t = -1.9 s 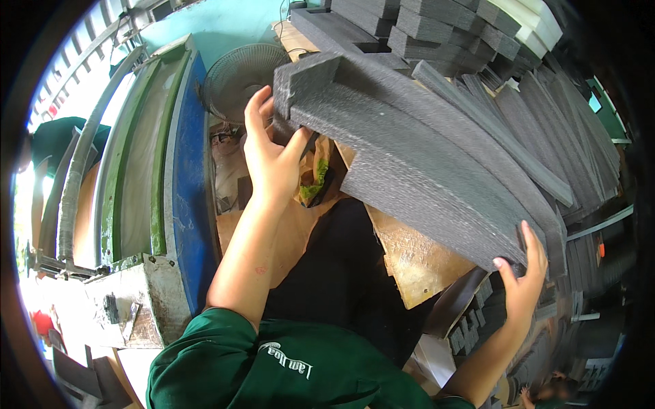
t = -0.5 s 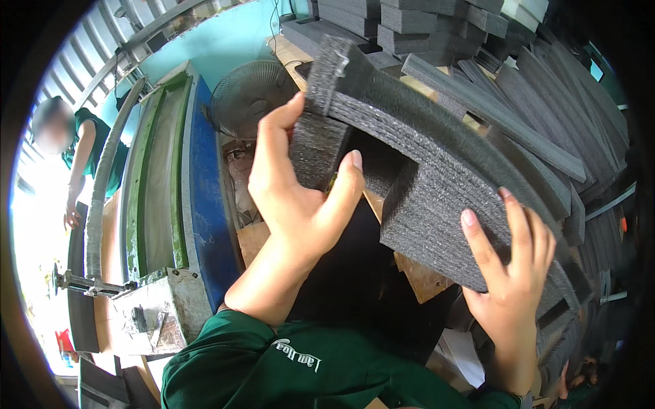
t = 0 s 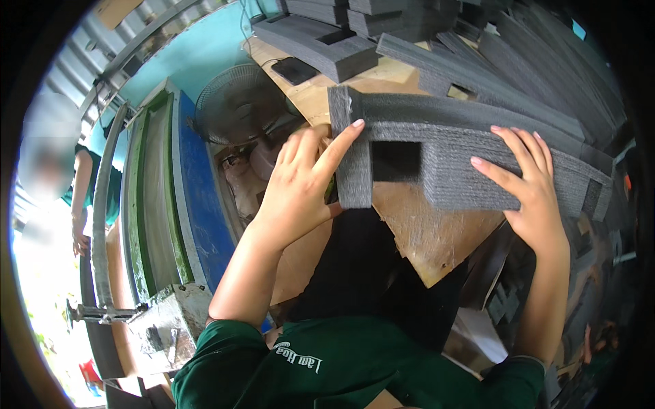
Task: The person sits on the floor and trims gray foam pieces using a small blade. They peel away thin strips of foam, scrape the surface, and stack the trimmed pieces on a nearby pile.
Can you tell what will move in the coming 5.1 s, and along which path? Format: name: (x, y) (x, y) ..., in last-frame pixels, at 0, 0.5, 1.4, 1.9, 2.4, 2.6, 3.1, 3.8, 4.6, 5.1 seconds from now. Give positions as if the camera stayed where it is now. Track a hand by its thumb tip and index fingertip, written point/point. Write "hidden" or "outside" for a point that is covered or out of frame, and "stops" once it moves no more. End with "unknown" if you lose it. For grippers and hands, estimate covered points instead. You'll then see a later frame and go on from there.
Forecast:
long gray foam tray with notched side: (471, 153) (469, 165) (495, 159) (464, 134) (481, 154) (483, 150) (472, 157) (451, 144) (460, 140) (511, 168)
left hand: (339, 203)/(361, 125) (354, 178)/(387, 113) (360, 189)/(363, 100) (304, 117)/(307, 96) (425, 129)/(419, 108) (438, 131)/(432, 108) (443, 141)/(439, 108) (444, 140)/(434, 105) (447, 141)/(437, 106) (419, 167)/(420, 109)
right hand: (516, 187)/(477, 159) (513, 196)/(474, 167) (453, 196)/(428, 175) (389, 169)/(381, 158) (472, 147)/(477, 149) (471, 147)/(479, 155) unknown

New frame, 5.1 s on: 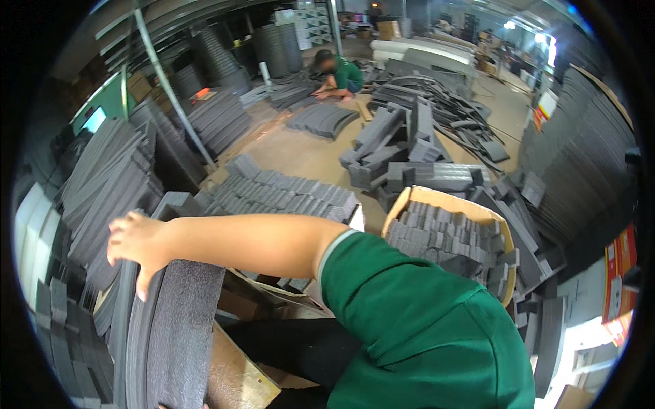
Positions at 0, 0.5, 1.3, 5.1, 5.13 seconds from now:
long gray foam tray with notched side: (172, 317) (142, 281) (565, 219) hidden hidden
left hand: (198, 401)/(156, 402) (217, 404)/(209, 397) (230, 403)/(214, 400) (246, 407)/(236, 401) (246, 407)/(236, 401)
right hand: (146, 301)/(118, 264) (213, 219)/(210, 189) (309, 228)/(299, 222) (258, 394)/(250, 394) (258, 394)/(250, 395)

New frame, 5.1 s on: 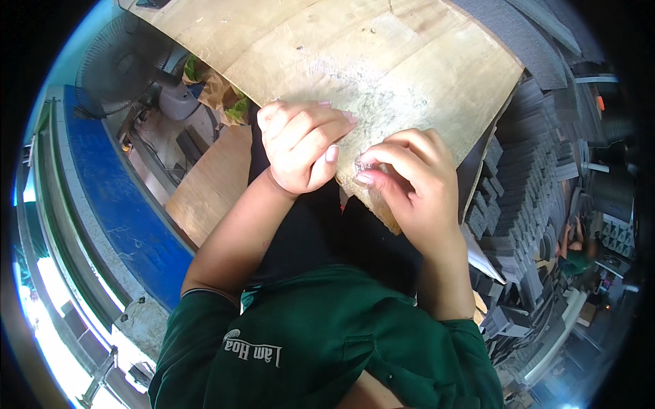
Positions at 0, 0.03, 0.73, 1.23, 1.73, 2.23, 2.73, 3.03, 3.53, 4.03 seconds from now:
left hand: (340, 143)/(349, 124) (340, 144)/(350, 124) (343, 147)/(354, 127) (349, 148)/(357, 128) (346, 144)/(355, 127) (356, 134)/(360, 117) (338, 175)/(342, 162) (136, 310)/(127, 308) (141, 360)/(139, 358) (143, 366)/(142, 369)
right hand: (370, 173)/(373, 161) (371, 172)/(373, 161) (382, 154)/(370, 144) (377, 159)/(372, 144) (373, 157)/(370, 142) (381, 142)/(380, 130) (376, 122)/(382, 115) (373, 125)/(383, 116) (370, 123)/(377, 110) (369, 127)/(378, 112)

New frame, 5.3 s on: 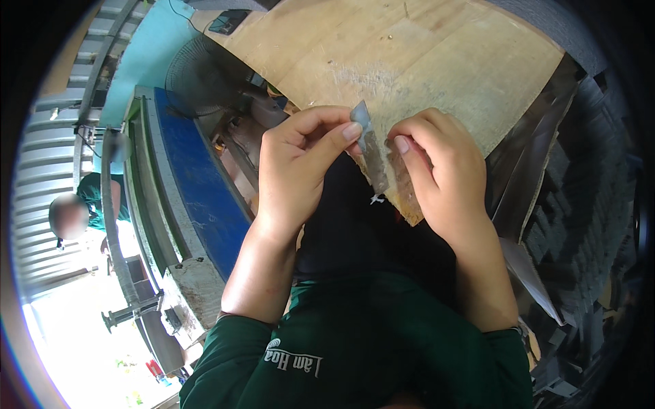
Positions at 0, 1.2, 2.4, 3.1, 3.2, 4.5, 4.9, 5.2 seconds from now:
small metal blade: (369, 148) (401, 135) (394, 114) (399, 108) (399, 110) (385, 125) (390, 122) (394, 115)
left hand: (353, 126)/(356, 118) (375, 124)/(384, 116) (364, 106)/(386, 110) (383, 120)/(393, 134) (387, 120)/(393, 134) (373, 124)/(373, 112) (365, 118)/(374, 105) (371, 115)/(363, 104)
right hand: (399, 141)/(403, 142) (404, 157)/(417, 152) (404, 153)/(416, 143) (407, 148)/(421, 147) (406, 150)/(420, 148) (405, 162)/(416, 160) (407, 156)/(418, 158) (408, 152)/(421, 156)

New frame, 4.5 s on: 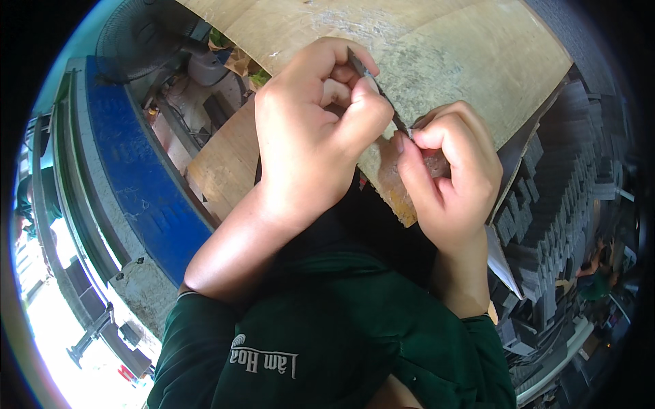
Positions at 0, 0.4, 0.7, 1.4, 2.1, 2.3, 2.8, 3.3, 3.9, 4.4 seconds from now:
small metal blade: (380, 93) (386, 91) (394, 83) (389, 87) (404, 77) (394, 83) (381, 93) (384, 99) stops
left hand: (367, 91)/(367, 75) (355, 81)/(368, 66) (365, 78)/(353, 62) (366, 80)/(365, 77) (352, 67)/(364, 62) (354, 64)/(357, 40) (363, 90)/(362, 67) (362, 93)/(369, 69) (357, 93)/(346, 33) (357, 87)/(362, 68)
right hand: (398, 144)/(419, 147) (402, 137)/(421, 144) (405, 132)/(424, 142) (407, 132)/(424, 141) (422, 122)/(432, 131) (414, 125)/(428, 133) (408, 133)/(421, 136) (408, 136)/(424, 142) (407, 139)/(423, 144) (414, 133)/(428, 140)

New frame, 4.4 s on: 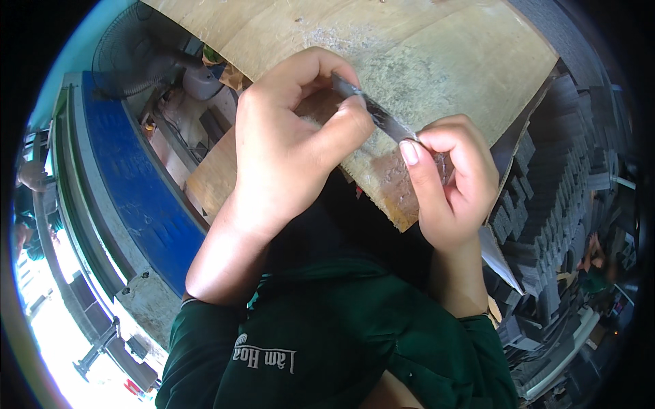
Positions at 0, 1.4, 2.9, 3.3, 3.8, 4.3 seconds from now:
small metal blade: (376, 110) (380, 122) (396, 120) (390, 120) (376, 124) (412, 82)
left hand: (349, 103)/(353, 84) (354, 110)/(350, 105) (337, 111)/(337, 107) (339, 111)/(336, 104) (351, 129)/(355, 108) (352, 89)/(364, 61)
right hand: (404, 143)/(417, 149) (400, 155)/(419, 168) (426, 152)/(448, 134) (410, 134)/(416, 118) (398, 135)/(399, 131) (435, 98)/(437, 88)

